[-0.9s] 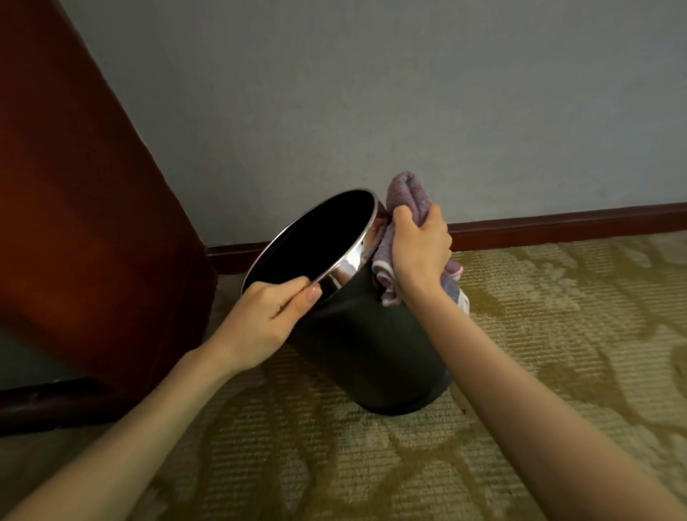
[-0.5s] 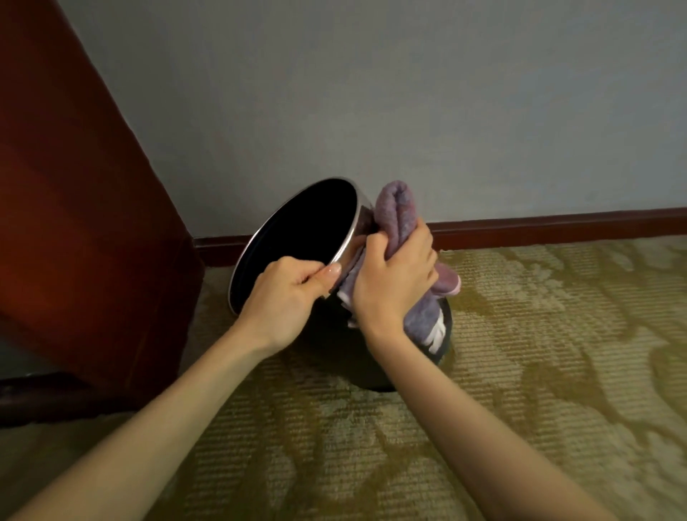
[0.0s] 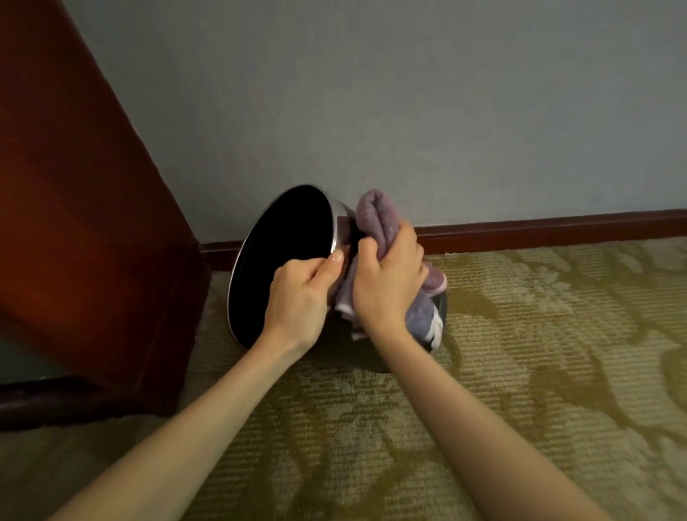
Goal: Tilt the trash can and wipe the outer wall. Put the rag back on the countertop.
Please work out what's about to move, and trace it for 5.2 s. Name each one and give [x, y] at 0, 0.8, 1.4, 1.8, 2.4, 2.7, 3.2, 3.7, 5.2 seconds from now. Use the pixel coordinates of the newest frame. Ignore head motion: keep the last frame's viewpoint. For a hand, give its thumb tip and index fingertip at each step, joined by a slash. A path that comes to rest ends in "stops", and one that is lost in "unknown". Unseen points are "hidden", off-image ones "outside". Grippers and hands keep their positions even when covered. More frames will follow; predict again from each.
black trash can with chrome rim: [327, 281] [335, 287] [346, 286] [323, 304] [333, 316] [333, 316] [333, 316] [333, 316] hidden
purple rag: [386, 263] [432, 275] [427, 320] [407, 344] [454, 242] [394, 232] [324, 138] outside hidden
left hand: [340, 247]/[328, 296] [317, 257]/[325, 293] [389, 226]/[359, 267] [409, 283]/[377, 314] [406, 228]/[415, 225] [339, 166]/[390, 185] [258, 94]/[303, 96] outside unknown
right hand: [370, 238]/[380, 224] [433, 262]/[435, 258] [449, 292]/[449, 292] [421, 312]/[418, 306] [455, 215]/[445, 206] [376, 237]/[363, 179] [361, 124]/[367, 120] outside unknown

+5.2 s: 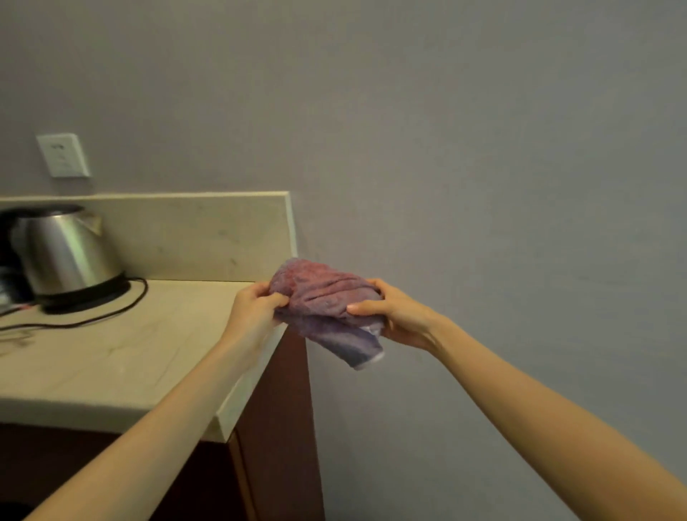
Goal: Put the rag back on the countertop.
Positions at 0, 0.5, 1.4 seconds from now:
purple rag: [325, 306] [256, 278] [253, 288]
left hand: [286, 305]/[294, 293] [222, 290]/[222, 283] [212, 280]/[212, 280]
right hand: [345, 311]/[346, 292] [272, 288]/[276, 254] [266, 287]/[281, 264]

